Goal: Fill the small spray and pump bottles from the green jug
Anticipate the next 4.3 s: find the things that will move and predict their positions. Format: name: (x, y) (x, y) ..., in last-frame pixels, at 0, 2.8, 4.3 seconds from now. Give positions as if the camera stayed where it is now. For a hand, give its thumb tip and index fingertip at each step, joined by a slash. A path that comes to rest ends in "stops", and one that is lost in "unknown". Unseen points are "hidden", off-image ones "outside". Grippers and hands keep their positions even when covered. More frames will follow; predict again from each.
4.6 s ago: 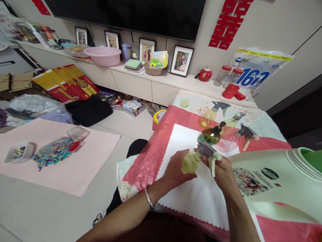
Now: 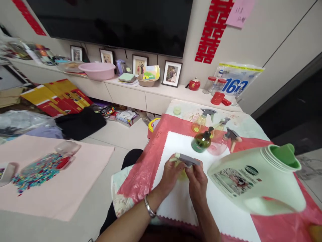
yellow translucent spray bottle: (182, 173) (181, 120) (181, 120)
grey and pale green trigger spray head: (186, 160) (184, 109) (184, 109)
dark green round pump bottle: (201, 143) (188, 155) (184, 165)
black pump head with tube: (208, 133) (195, 141) (190, 150)
left hand: (187, 163)/(186, 158) (192, 165)/(184, 143) (190, 177)/(181, 154)

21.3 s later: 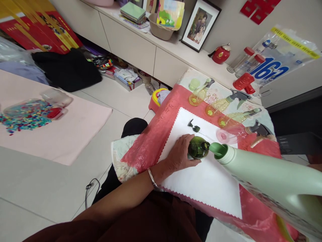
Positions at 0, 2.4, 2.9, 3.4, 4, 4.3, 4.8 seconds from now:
dark green round pump bottle: (198, 148) (194, 147) (194, 148) (191, 142) (187, 141) stops
black pump head with tube: (194, 126) (194, 126) (194, 126) (194, 126) (194, 128) (222, 118) (245, 123)
large pale green jug: hidden (297, 184) (262, 177) (268, 180) stops
left hand: (200, 162)/(196, 136) (197, 159)/(191, 134) (201, 163)/(190, 134) (196, 157)/(188, 129) (190, 154)/(183, 128) stops

